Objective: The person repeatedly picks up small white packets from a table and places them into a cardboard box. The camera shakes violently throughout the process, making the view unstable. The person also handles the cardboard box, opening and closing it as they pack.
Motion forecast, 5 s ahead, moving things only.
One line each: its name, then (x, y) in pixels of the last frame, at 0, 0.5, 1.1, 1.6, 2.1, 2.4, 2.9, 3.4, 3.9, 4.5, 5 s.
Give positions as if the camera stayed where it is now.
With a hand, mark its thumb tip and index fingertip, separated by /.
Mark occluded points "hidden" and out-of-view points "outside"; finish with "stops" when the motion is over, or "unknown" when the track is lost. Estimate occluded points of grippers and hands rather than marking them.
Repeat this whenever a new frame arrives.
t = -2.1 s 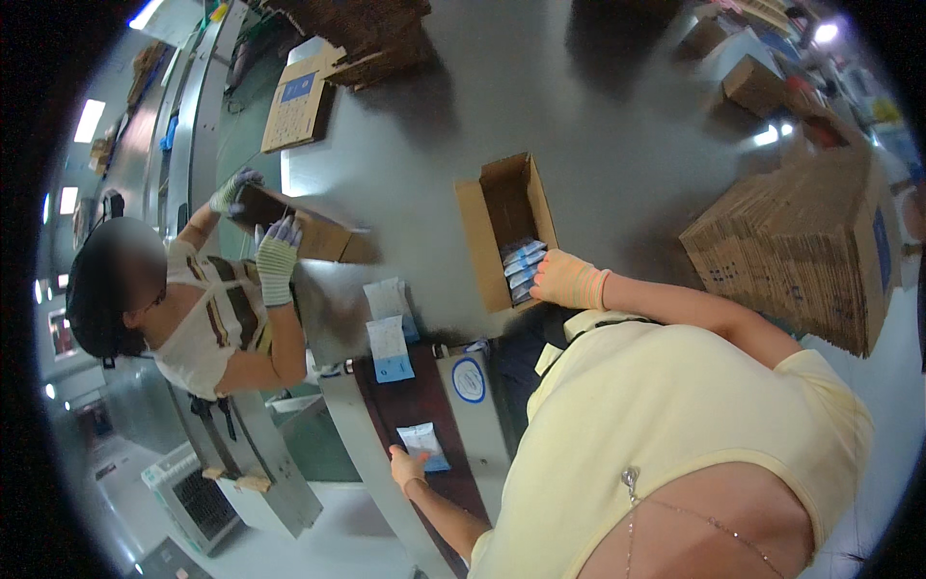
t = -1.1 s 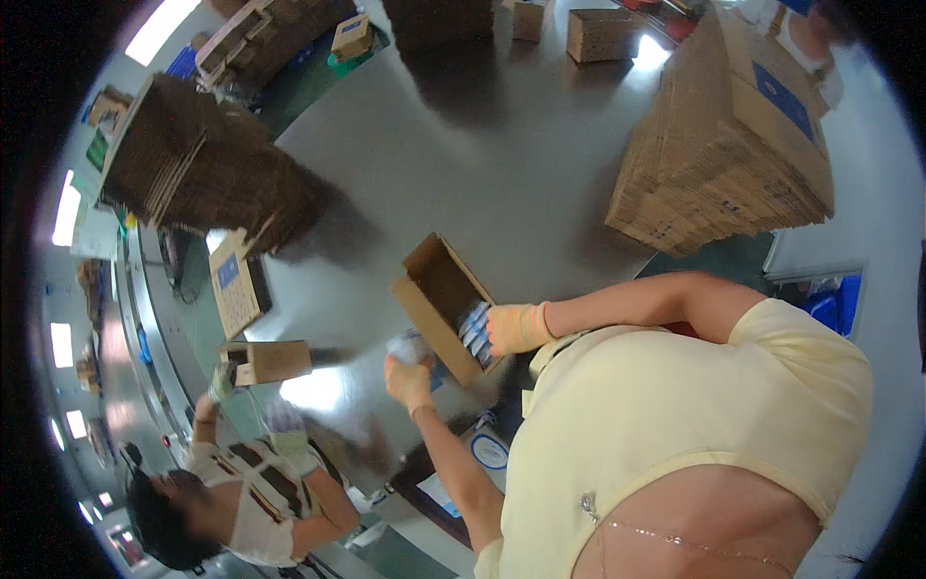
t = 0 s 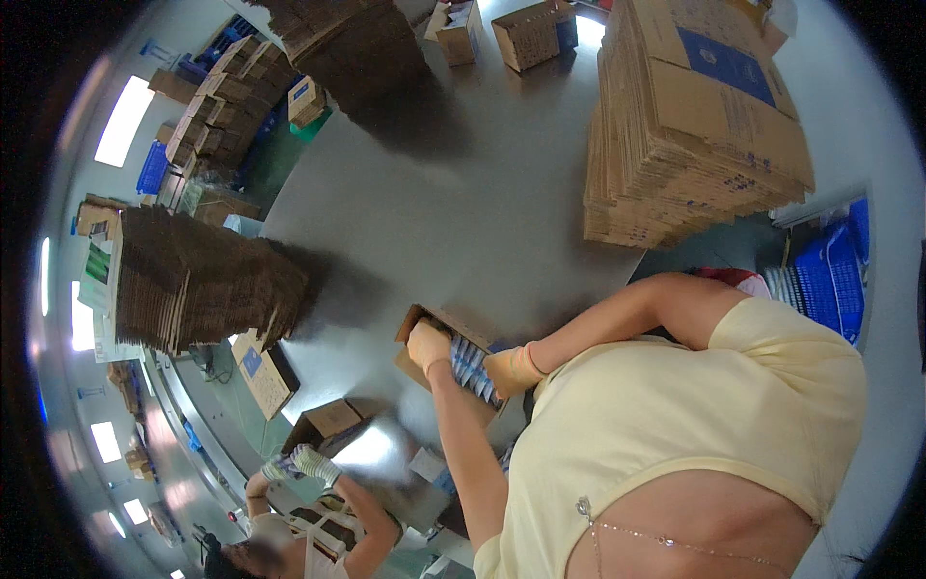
brown cardboard box: (451, 362) (455, 361) (454, 365) (447, 367) (447, 361) (441, 372) (446, 298) (605, 11) stops
brown cardboard box: (719, 75) (719, 75) (719, 75) (719, 75) (719, 75) (719, 75) (719, 75) (719, 75) (728, 82) (407, 174) (468, 327)
bunch of white and blue packets: (464, 359) (478, 361) (453, 360) (453, 360) (453, 360) (453, 360) (457, 295) hidden hidden hidden hidden
bunch of white and blue packets: (433, 469) (433, 469) (433, 469) (434, 470) (400, 409) (396, 364) (442, 266) hidden hidden hidden hidden
left hand: (436, 329)/(428, 327) (464, 342)/(463, 340) (523, 531)/(508, 539) (436, 461)/(428, 459) (416, 402)/(394, 402) (416, 360)/(388, 351) (432, 399)/(410, 401) (448, 269)/(432, 254) (681, 72)/(628, 35) (350, 290)/(353, 270) (444, 370)/(435, 366)
right hand: (512, 386)/(512, 385) (517, 384)/(516, 382) (523, 377)/(521, 377) (517, 382)/(517, 380) (515, 382)/(511, 383) (508, 387)/(507, 387) (495, 339)/(499, 331) (503, 166)/(506, 140) (764, 129)/(795, 135) (445, 314)/(452, 236) (515, 335)/(501, 339)

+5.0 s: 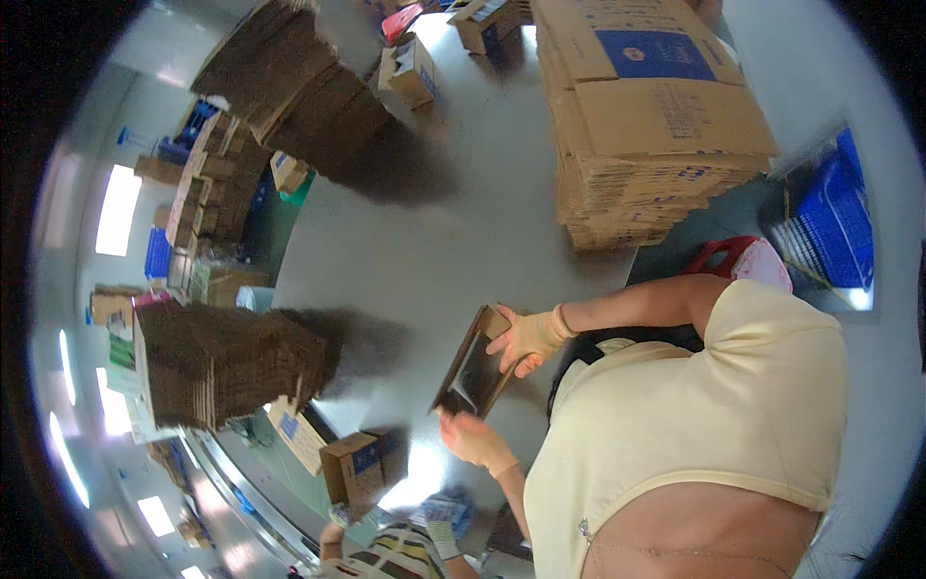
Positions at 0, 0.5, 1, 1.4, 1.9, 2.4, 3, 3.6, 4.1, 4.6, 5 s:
brown cardboard box: (475, 365) (452, 354) (476, 352) (467, 377) (478, 359) (470, 368) (462, 370) (477, 373) stops
left hand: (460, 409)/(452, 406) (461, 363)/(450, 366) (458, 398)/(467, 376) (470, 405)/(486, 385) (469, 372)/(470, 371) (471, 386)/(462, 393) (472, 386)/(448, 396) (560, 464)/(539, 465) stops
right hand: (520, 364)/(509, 370) (472, 328)/(466, 330) (537, 359)/(518, 357) (532, 376)/(527, 375) (542, 369)/(537, 366) (538, 378)/(535, 374) stops

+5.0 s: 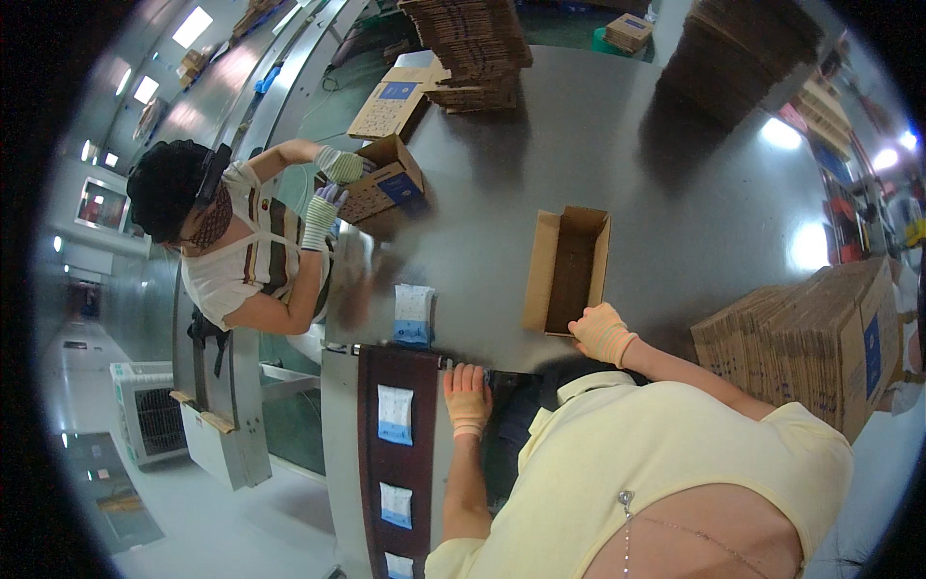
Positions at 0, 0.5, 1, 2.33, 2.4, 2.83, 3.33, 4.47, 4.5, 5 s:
brown cardboard box: (569, 271) (568, 271) (568, 269) (549, 271) (550, 271) (550, 268) (552, 271) (549, 266) (544, 268) (540, 255)
bunch of white and blue packets: hidden hidden hidden (409, 323) (409, 323) (409, 323) (409, 323) (502, 273) (493, 267) (558, 276)
left hand: (487, 388)/(480, 367) (486, 387)/(479, 366) (485, 389)/(479, 367) (485, 386)/(479, 366) (486, 385)/(480, 365) (457, 406)/(443, 392) (406, 492)/(385, 486) (495, 295)/(482, 267) (496, 289)/(481, 262) (550, 292)/(545, 264)
right hand: (576, 341)/(582, 334) (578, 341)/(582, 333) (577, 343)/(581, 333) (567, 338)/(565, 332) (567, 337)/(566, 331) (569, 339)/(569, 328) (568, 340)/(571, 333) (568, 339)/(562, 331) (567, 339)/(562, 331) (541, 330)/(543, 330)

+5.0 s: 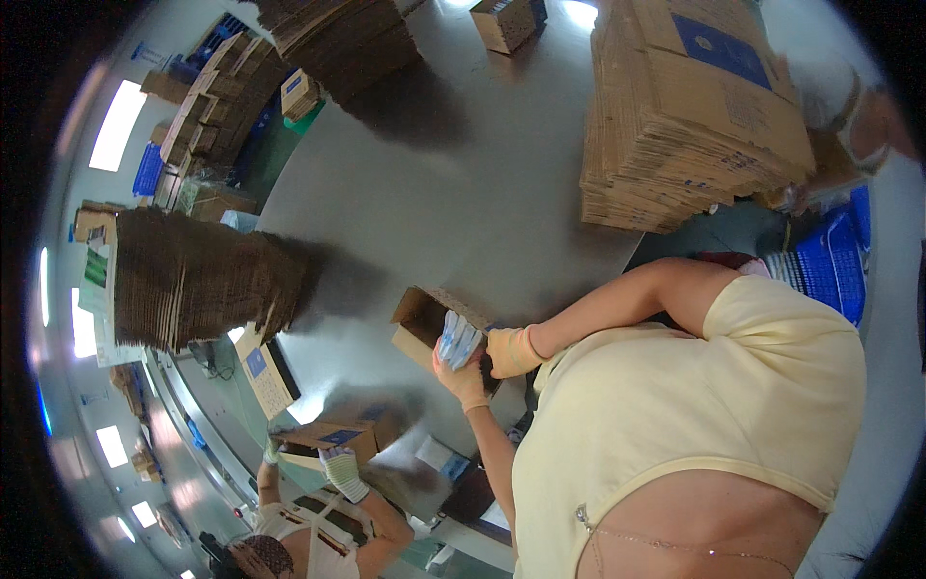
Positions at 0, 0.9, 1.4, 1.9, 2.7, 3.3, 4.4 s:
brown cardboard box: (438, 333) (448, 327) (464, 324) (463, 322) (450, 328) (448, 332) (466, 307)
bunch of white and blue packets: (459, 340) (496, 360) (482, 350) stops
bunch of white and blue packets: (443, 459) (443, 459) (443, 459) (434, 462) (396, 379) (458, 322) (462, 327)
left hand: (474, 345)/(448, 334) (490, 328)/(488, 329) (514, 520)/(504, 522) (431, 473)/(432, 473) (418, 371)/(398, 367) (453, 308)/(431, 294) (578, 542)/(567, 548)
right hand: (502, 368)/(505, 364) (514, 358)/(512, 357) (524, 349)/(520, 349) (522, 350)/(516, 349) (517, 357)/(512, 355) (505, 360)/(505, 357) (522, 340)/(516, 337)

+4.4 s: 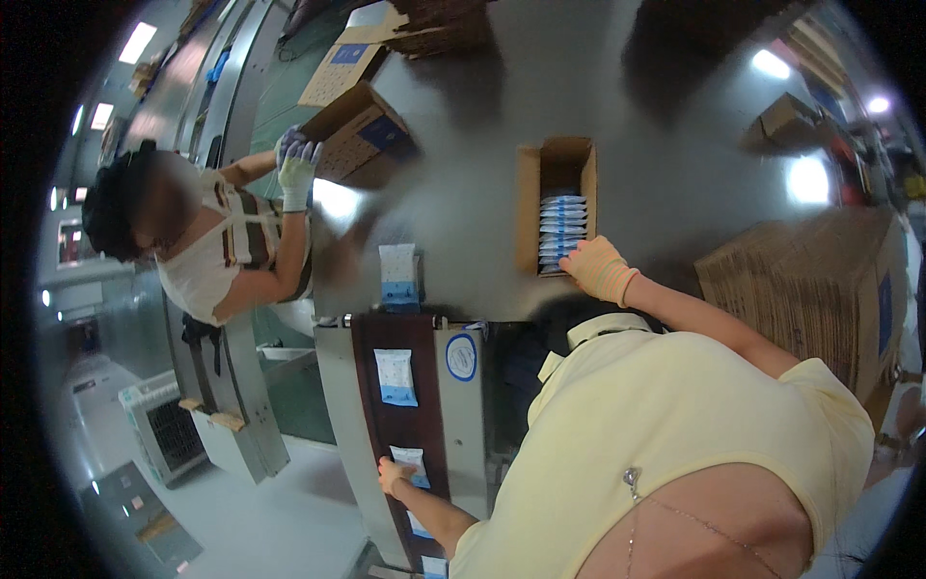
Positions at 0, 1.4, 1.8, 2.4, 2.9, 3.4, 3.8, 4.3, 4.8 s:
brown cardboard box: (557, 207) (517, 205) (539, 202) (667, 144) (793, 124) stops
brown cardboard box: (883, 307) (883, 307) (883, 307) (883, 307) (883, 307) (885, 325) (766, 113) (550, 222) (544, 194)
bunch of white and blue packets: (558, 253) (558, 253) (558, 253) (695, 173) hidden hidden hidden hidden hidden
bunch of white and blue packets: (563, 216) (563, 216) (563, 216) (715, 164) hidden hidden hidden hidden hidden
bunch of white and blue packets: (399, 274) (467, 192) (567, 185) (724, 152) hidden hidden hidden hidden hidden
left hand: (404, 467)/(389, 464) (463, 202)/(437, 172) (552, 197)/(542, 160) (482, 232)/(482, 215) (804, 174)/(807, 149) (885, 274)/(878, 230) (667, 101)/(654, 97) (508, 234)/(499, 224) (528, 231)/(526, 216)
right hand: (575, 276)/(572, 270) (542, 277)/(539, 271) (562, 276)/(560, 271) (673, 191)/(679, 192) (868, 295)/(891, 307) (861, 362)/(877, 398) (711, 192)/(746, 167) (582, 277)/(570, 257) (589, 240)/(598, 204)

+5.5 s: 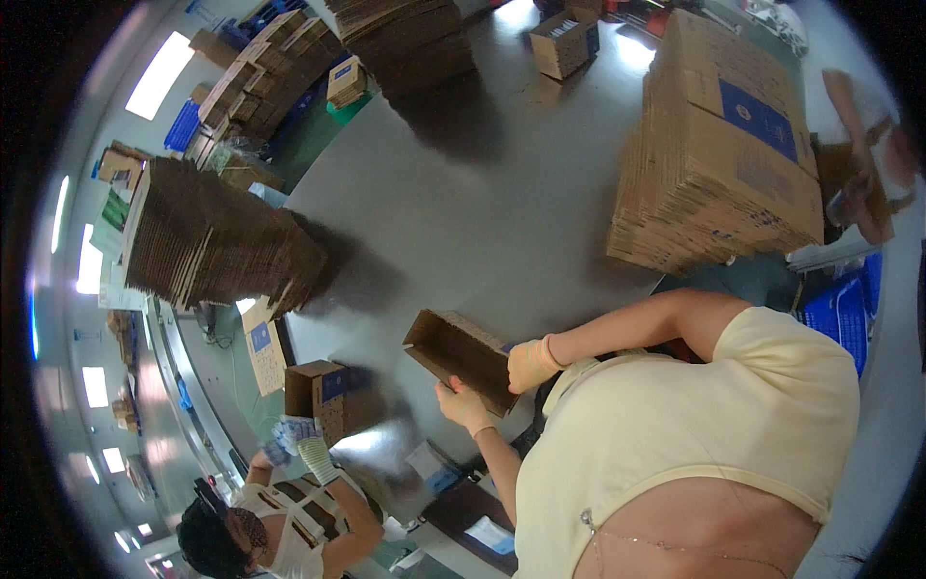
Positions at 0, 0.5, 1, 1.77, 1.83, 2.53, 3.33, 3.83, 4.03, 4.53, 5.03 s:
brown cardboard box: (462, 360) (464, 348) stops
left hand: (450, 376)/(451, 378) (473, 364)/(443, 361) (504, 435)/(484, 431) (520, 451)/(501, 445) stops

